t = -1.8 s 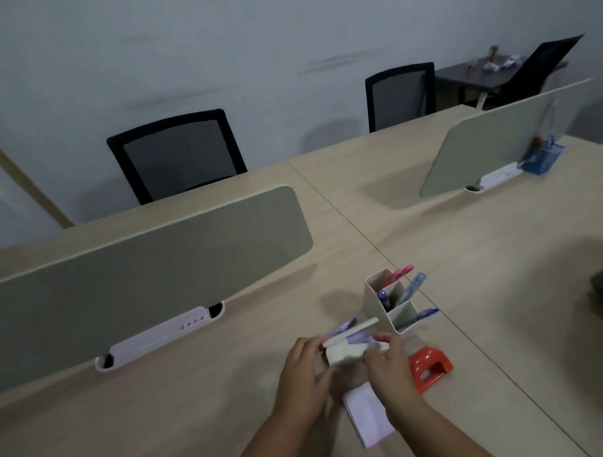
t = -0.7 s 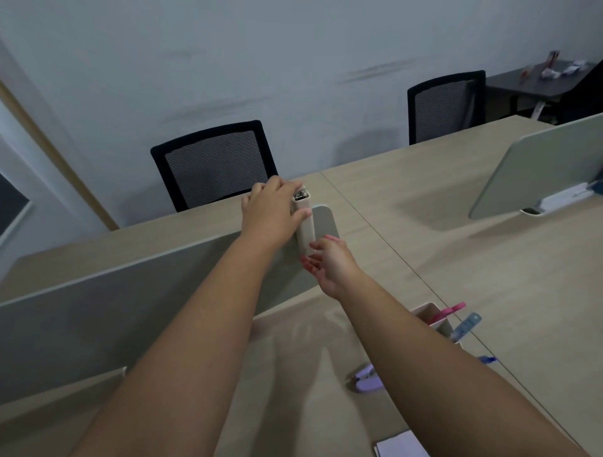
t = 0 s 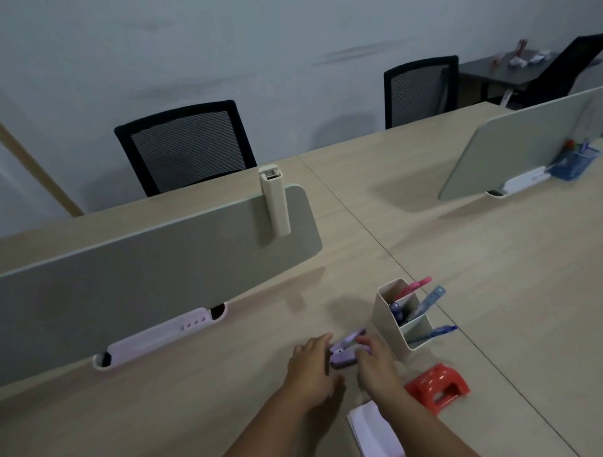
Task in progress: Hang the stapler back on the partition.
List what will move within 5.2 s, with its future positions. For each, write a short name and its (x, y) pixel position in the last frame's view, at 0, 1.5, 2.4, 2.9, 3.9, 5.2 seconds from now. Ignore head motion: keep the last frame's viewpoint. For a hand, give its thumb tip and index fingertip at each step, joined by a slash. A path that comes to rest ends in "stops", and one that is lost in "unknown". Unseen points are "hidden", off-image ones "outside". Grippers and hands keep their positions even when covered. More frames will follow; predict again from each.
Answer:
cream white stapler: (275, 200) (285, 295) (302, 321) (303, 320) (265, 199) (274, 199)
small purple stapler: (347, 350) (301, 374) stops
left hand: (342, 375)/(329, 333) (297, 314)/(289, 310) (307, 323)/(306, 325) (307, 320)/(310, 325) (256, 181)/(270, 192) (287, 316)/(282, 297)
right hand: (363, 354)/(355, 342) (287, 303)/(288, 314) (289, 295)/(294, 304) (290, 296)/(296, 308) (267, 225)/(274, 190) (301, 288)/(311, 271)

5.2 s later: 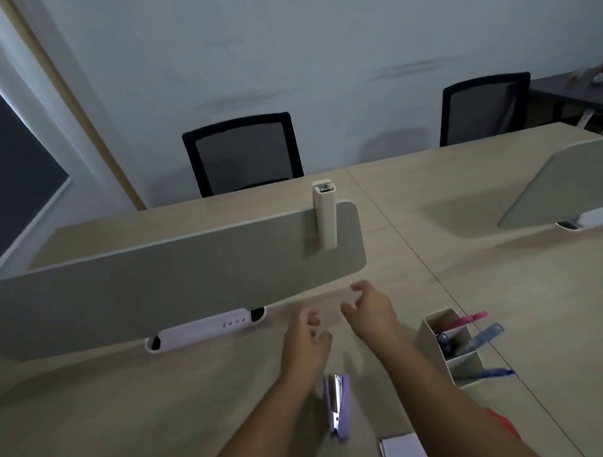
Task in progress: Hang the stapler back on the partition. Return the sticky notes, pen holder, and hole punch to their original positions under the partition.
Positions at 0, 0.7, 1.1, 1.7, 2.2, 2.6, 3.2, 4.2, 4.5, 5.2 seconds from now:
small purple stapler: (337, 405) (309, 266) (299, 207) (305, 219) stops
lilac sticky note pad: (402, 448) (402, 448) (402, 448) (402, 448) outside outside outside (197, 326) stops
left hand: (326, 333)/(324, 312) (315, 277)/(306, 247) (303, 208)/(298, 185) (311, 292)/(307, 265) outside/(388, 436) outside outside/(325, 452) (179, 334)/(180, 332) (178, 331)/(170, 332) (247, 396)/(251, 383)
right hand: (342, 305)/(353, 290) (313, 280)/(301, 269) (294, 234)/(295, 223) (348, 316)/(338, 309) outside outside outside/(361, 456) (220, 321)/(216, 320) (221, 323)/(215, 320) (327, 371)/(319, 362)

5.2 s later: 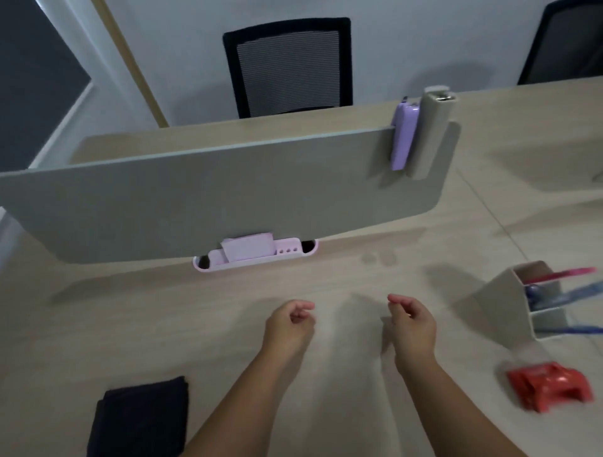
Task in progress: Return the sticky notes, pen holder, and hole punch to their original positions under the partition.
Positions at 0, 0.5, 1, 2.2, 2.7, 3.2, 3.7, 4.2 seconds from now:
white pen holder with pens: (523, 303) (523, 303) (469, 292) (346, 248) stops
red hole punch: (549, 385) (549, 385) (549, 385) (549, 385) (542, 392) (354, 343) (300, 280) (298, 268)
left hand: (309, 320)/(315, 309) (507, 303)/(490, 275) (474, 284)/(472, 260) (373, 325)/(368, 315) (536, 411)/(532, 390) (341, 356)/(334, 340) (286, 288)/(281, 284) (280, 271)/(274, 273)
right hand: (396, 307)/(389, 298) (532, 340)/(579, 338) (463, 321)/(496, 319) (493, 326)/(488, 309) (569, 410)/(563, 382) (377, 353)/(372, 335) (317, 292)/(317, 288) (310, 292)/(311, 278)

